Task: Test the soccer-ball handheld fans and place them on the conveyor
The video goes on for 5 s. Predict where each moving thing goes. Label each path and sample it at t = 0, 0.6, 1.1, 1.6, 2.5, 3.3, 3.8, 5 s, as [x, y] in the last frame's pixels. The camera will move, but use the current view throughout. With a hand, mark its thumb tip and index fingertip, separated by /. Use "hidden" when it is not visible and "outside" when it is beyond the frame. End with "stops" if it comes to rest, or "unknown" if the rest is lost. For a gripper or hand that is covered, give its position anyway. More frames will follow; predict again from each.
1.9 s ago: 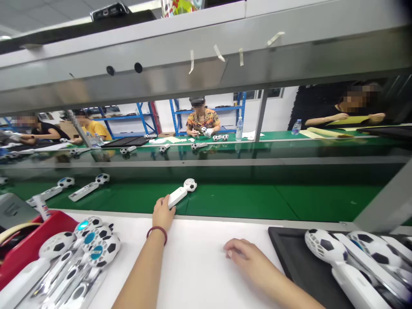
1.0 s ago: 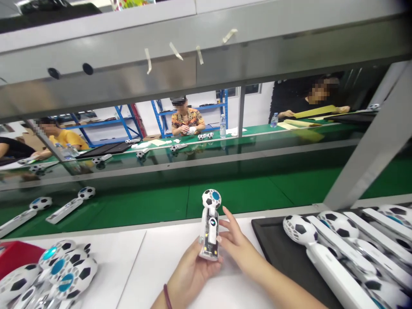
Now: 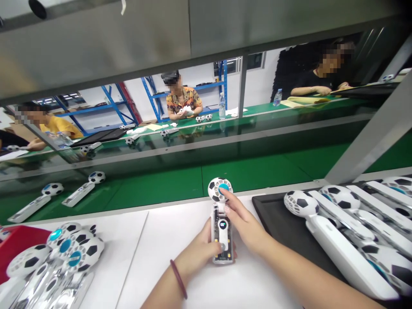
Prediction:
white soccer-ball handheld fan: [222, 222] [233, 228] [239, 237] [242, 243] [224, 225] [225, 226] [224, 227] [228, 231]
left hand: [228, 249]/[225, 217] [233, 249]/[232, 226] [239, 258]/[238, 239] [242, 265]/[243, 245] [234, 240]/[229, 222] [233, 241]/[232, 224] [233, 243]/[229, 222] [235, 253]/[233, 230]
right hand: [224, 206]/[217, 190] [239, 189]/[243, 175] [237, 189]/[236, 195] [238, 186]/[250, 201] [219, 207]/[212, 216] [220, 210]/[214, 216] [219, 210]/[216, 217] [220, 213]/[212, 218]

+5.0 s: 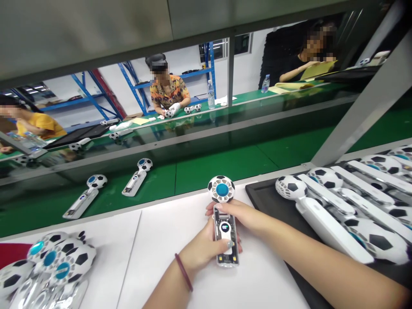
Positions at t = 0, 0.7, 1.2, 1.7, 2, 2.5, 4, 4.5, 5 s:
white soccer-ball handheld fan: [225, 221] hidden hidden [211, 163] [245, 145] stops
white soccer-ball handheld fan: [138, 178] [138, 178] [138, 178] [138, 178] [138, 178] [170, 169] [205, 179] [209, 185] [202, 183]
white soccer-ball handheld fan: [86, 197] [86, 197] [86, 197] [86, 197] [86, 197] [86, 197] [183, 198] [165, 201] [172, 193]
left hand: [233, 242]/[229, 220] [224, 229]/[234, 218] [228, 229]/[236, 221] [226, 229]/[235, 221] [229, 232]/[235, 228] [176, 179]/[167, 175] [194, 190]/[181, 181] [145, 186]/[158, 182] [170, 189]/[168, 180]

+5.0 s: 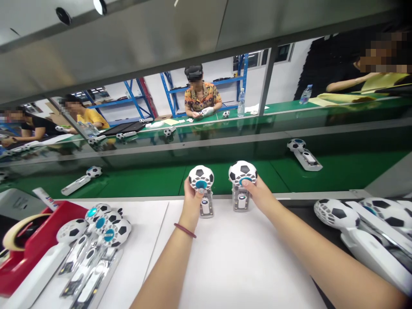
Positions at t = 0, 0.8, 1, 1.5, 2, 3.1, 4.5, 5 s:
left hand: [202, 186]/[198, 178] [213, 198]/[208, 185] [214, 198]/[209, 185] stops
right hand: [238, 179]/[237, 169] [234, 191]/[236, 178] [234, 191]/[235, 177] [233, 191]/[234, 176] [234, 189]/[236, 174] [235, 191]/[237, 172] unknown

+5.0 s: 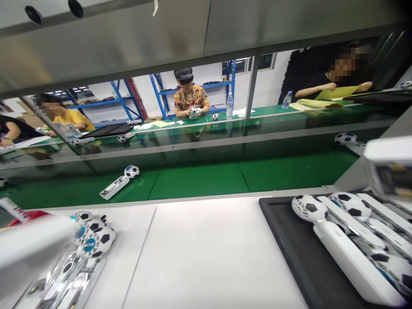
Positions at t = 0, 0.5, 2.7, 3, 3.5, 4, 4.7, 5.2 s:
white soccer-ball handheld fan: hidden [244, 163] [284, 142] stops
white soccer-ball handheld fan: hidden [157, 176] [190, 150] stops
white soccer-ball handheld fan: [120, 182] [120, 182] [212, 200] [209, 198] [209, 200] [217, 203] [222, 202] [222, 203]

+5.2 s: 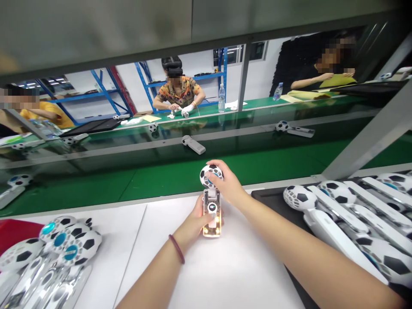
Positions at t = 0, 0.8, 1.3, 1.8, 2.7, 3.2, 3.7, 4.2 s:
white soccer-ball handheld fan: [212, 201] [212, 203] [213, 203] [208, 200] [213, 203] [223, 180] [233, 157] [218, 150]
left hand: [217, 213]/[213, 196] [218, 216]/[214, 198] [219, 218]/[215, 198] [216, 212]/[210, 196] [217, 216]/[216, 198] [214, 212]/[220, 206] stops
right hand: [206, 174]/[206, 166] [205, 174]/[206, 167] [205, 174]/[206, 167] [200, 182]/[202, 177] [201, 194]/[199, 197] unknown

